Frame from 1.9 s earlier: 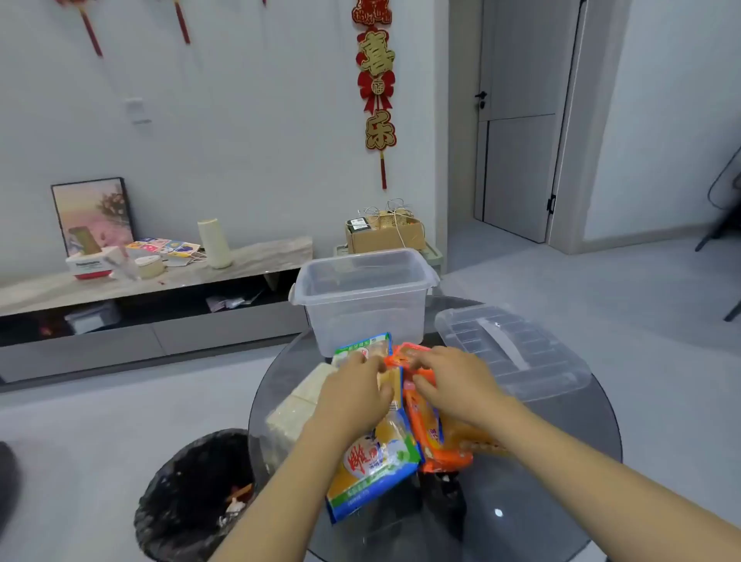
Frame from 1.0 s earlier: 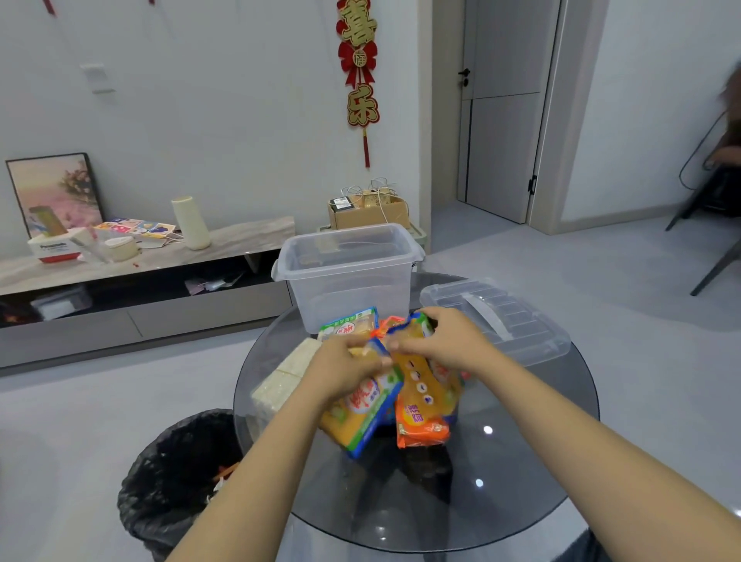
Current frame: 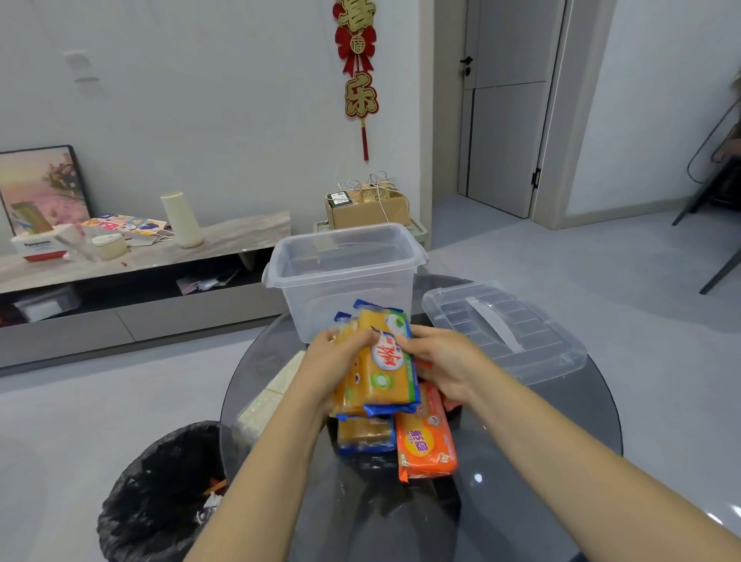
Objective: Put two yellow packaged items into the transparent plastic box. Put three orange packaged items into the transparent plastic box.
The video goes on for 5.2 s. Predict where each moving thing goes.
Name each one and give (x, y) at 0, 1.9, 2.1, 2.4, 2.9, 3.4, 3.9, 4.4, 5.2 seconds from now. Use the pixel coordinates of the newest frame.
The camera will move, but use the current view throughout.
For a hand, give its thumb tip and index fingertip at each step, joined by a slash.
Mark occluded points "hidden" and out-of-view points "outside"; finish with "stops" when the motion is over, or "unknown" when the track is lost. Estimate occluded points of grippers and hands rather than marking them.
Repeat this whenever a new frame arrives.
yellow soap pack with blue edges: (351, 382) hidden (390, 303) stops
yellow soap pack with blue edges: (387, 363) hidden (385, 277) stops
orange soap pack: (427, 345) (427, 345) (427, 345) (427, 345) (415, 347) (397, 330) (374, 331) (380, 332) (390, 319)
orange soap pack: (465, 379) (465, 379) (465, 379) (465, 379) (465, 379) (465, 379) (433, 357) (417, 315) (378, 287)
right hand: (393, 339)/(383, 330) (398, 239)/(377, 238) (398, 240)/(377, 239) (399, 251)/(383, 241) (414, 366)/(407, 327) (413, 330)/(412, 311) (417, 366)/(431, 338) (403, 308)/(421, 274) (390, 278)/(384, 275)

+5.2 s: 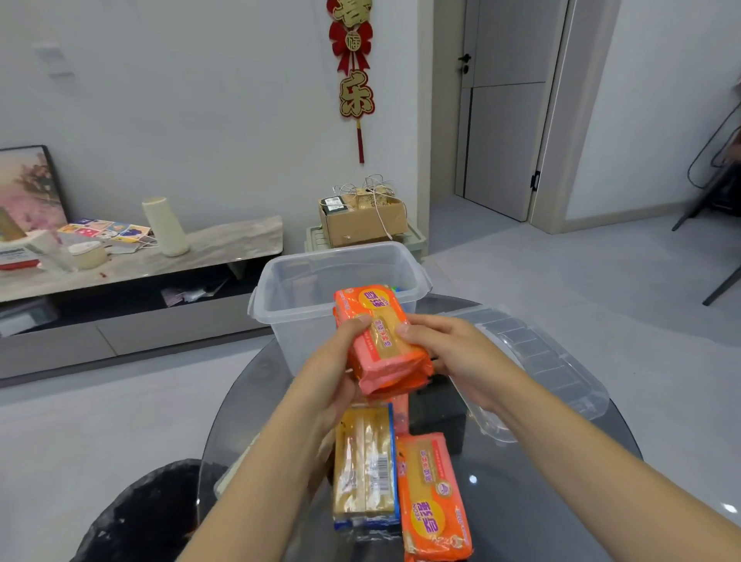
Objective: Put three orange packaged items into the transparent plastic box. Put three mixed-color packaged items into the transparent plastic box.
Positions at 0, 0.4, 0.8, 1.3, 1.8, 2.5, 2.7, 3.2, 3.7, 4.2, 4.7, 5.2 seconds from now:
orange soap pack: (394, 380) (337, 280) (339, 338) (355, 338) (353, 345) stops
orange soap pack: (379, 333) (331, 248) (340, 321) (356, 320) (351, 323) stops
blue, yellow and green soap pack: (365, 465) (365, 465) (365, 465) (365, 465) (365, 465) (365, 465) (375, 454) (414, 381) (423, 376) (445, 359) (410, 365) (388, 369)
tan soap pack with green and blue trim: (334, 376) (334, 376) (334, 376) (334, 376) (334, 376) (334, 376) (334, 376) (334, 376) (349, 374) (383, 383) (380, 393) (388, 417)
left hand: (374, 318)/(382, 323) (330, 249)/(329, 251) (329, 311)/(334, 322) (340, 325)/(340, 329) (343, 302)/(355, 291) (398, 424)/(365, 393) (400, 413)/(380, 410) (410, 360)/(406, 334) (381, 390)/(358, 354) (385, 409)/(415, 387) (359, 387)/(358, 364) (380, 363)/(379, 368)
right hand: (393, 326)/(386, 320) (339, 248)/(340, 252) (350, 301)/(353, 305) (363, 280)/(358, 286) (384, 305)/(363, 294) (403, 421)/(394, 416) (404, 415)/(390, 406) (409, 386)/(400, 354) (418, 372)/(429, 348) (443, 354)/(451, 335) (398, 367)/(412, 336) (391, 359)/(392, 376)

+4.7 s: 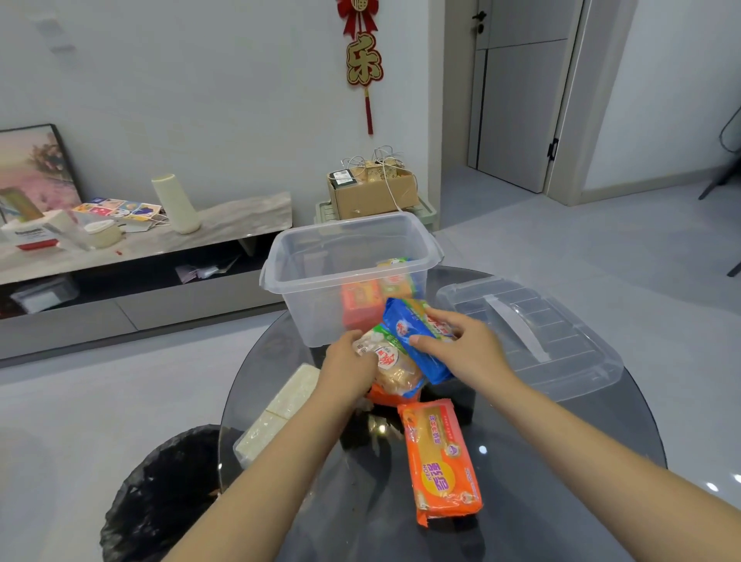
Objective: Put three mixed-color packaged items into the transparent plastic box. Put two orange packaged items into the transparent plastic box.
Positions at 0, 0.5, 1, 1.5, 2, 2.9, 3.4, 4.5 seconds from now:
blue, yellow and green soap pack: (420, 336) (399, 341) (354, 215) (324, 277) (322, 308) stops
tan soap pack with green and blue trim: (390, 362) (399, 384) (347, 255) (317, 305) (321, 325) (323, 330) stops
orange soap pack: (389, 396) (389, 396) (389, 396) (389, 396) (389, 396) (389, 396) (405, 359) (400, 377)
orange soap pack: (440, 459) (440, 459) (440, 459) (440, 459) (440, 459) (440, 459) (434, 457) (457, 432)
left hand: (370, 356)/(368, 334) (390, 332)/(389, 337) (340, 199)/(344, 206) (310, 266)/(316, 269) (313, 282)/(318, 289) (380, 328)/(392, 320) (427, 379)/(390, 359) (394, 373)/(401, 369)
right hand: (408, 335)/(422, 306) (402, 329)/(402, 346) (360, 213)/(355, 216) (338, 268)/(332, 271) (335, 279)/(344, 289) (409, 331)/(396, 315) (427, 425)/(441, 414) (455, 367)/(455, 373)

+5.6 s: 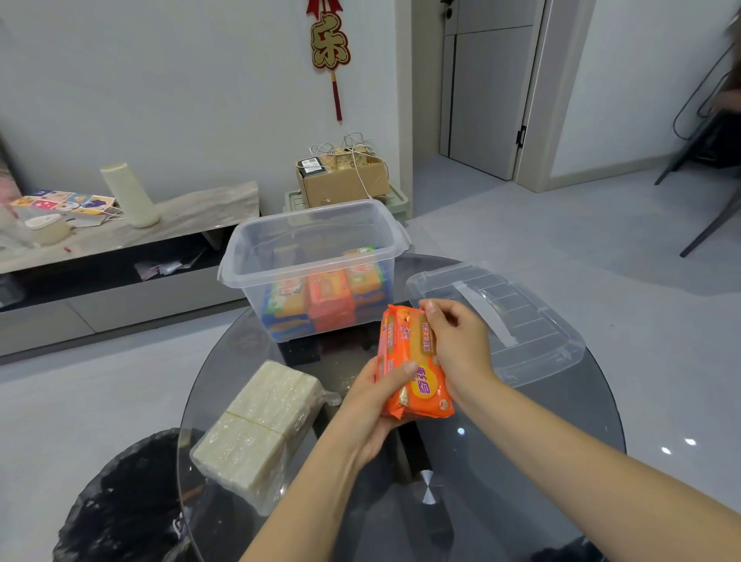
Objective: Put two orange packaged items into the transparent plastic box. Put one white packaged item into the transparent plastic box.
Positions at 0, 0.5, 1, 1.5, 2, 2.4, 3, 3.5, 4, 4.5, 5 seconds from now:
orange soap pack: (390, 353) (375, 367) (340, 233) (335, 264) (324, 260) (330, 276) (326, 268) stops
orange soap pack: (419, 363) (369, 316) (336, 200) (335, 247) (326, 242) (366, 251) (361, 258) stops
white soap pack in clear wrap: (258, 431) (258, 431) (258, 431) (258, 431) (258, 431) (258, 431) (258, 431) (272, 427) (283, 369) (282, 216) (291, 245)
left hand: (427, 369)/(418, 353) (362, 311)/(374, 313) (333, 186)/(333, 210) (330, 245)/(329, 251) (327, 234)/(319, 239) (349, 253)/(347, 261) (317, 239)/(328, 230) (296, 411)/(270, 371) (304, 365)/(283, 310) (302, 202)/(273, 203) (307, 238)/(273, 244)
right hand: (429, 298)/(419, 303) (380, 307)/(372, 288) (340, 183)/(336, 196) (347, 239)/(343, 245) (345, 229)/(340, 238) (361, 219)/(364, 230) (340, 230)/(334, 236) (295, 370)/(293, 364) (316, 324)/(320, 303) (310, 190)/(297, 204) (308, 196)/(296, 245)

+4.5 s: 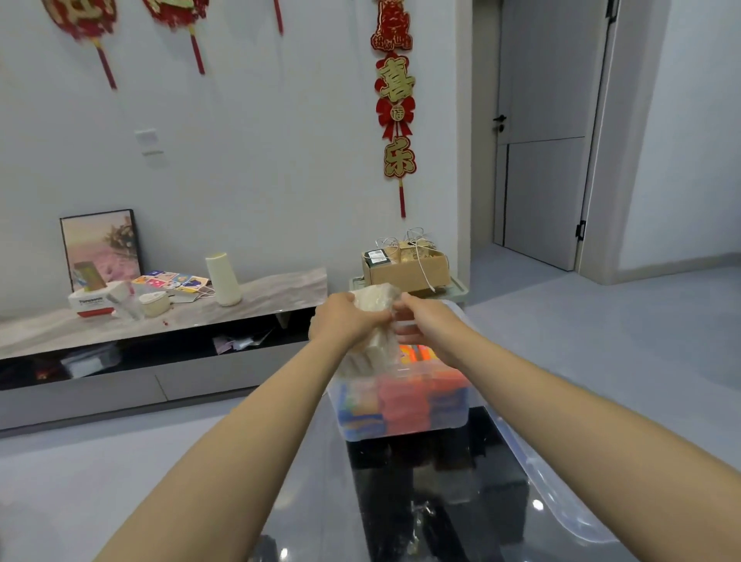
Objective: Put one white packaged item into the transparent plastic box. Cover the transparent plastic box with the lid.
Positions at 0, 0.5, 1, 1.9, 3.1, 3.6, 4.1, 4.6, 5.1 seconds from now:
white soap pack in clear wrap: (374, 321) (369, 341) (370, 348) (362, 367) stops
transparent plastic lid with handle: (562, 481) (562, 481) (562, 481) (589, 444) (441, 323) (393, 330) stops
left hand: (392, 309)/(362, 305) (386, 335)/(352, 337) (375, 337)/(361, 337) (548, 454)/(533, 434) (406, 323)/(381, 301) (340, 340)/(320, 327) (337, 342)/(318, 337) (342, 343)/(297, 341) (339, 342)/(327, 356)
right hand: (399, 298)/(389, 311) (391, 298)/(377, 342) (396, 301)/(385, 329) (573, 446)/(587, 439) (449, 310)/(446, 296) (402, 327)/(393, 316) (416, 330)/(406, 321) (447, 321)/(463, 316) (462, 320)/(467, 323)

